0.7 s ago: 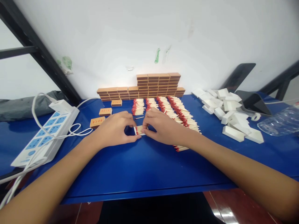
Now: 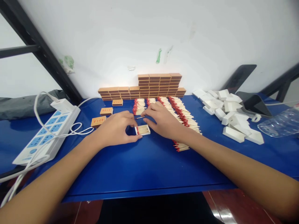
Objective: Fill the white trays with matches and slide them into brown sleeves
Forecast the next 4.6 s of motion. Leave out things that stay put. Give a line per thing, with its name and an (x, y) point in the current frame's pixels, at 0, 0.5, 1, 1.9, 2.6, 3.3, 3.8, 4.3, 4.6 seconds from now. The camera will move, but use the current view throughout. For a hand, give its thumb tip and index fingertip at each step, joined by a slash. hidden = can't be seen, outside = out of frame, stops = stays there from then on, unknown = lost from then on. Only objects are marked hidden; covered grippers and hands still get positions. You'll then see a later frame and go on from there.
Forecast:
small bunch of red-tipped matches: (140, 118) (141, 119) (142, 121) (144, 122) (142, 128) stops
right hand: (145, 119)/(143, 120) (144, 118)/(141, 117) (144, 120)/(145, 121) (145, 121)/(147, 123) (149, 129)/(148, 131) (147, 129)/(146, 130) (146, 127)/(148, 128) (147, 129)/(147, 130) (147, 129)/(145, 132)

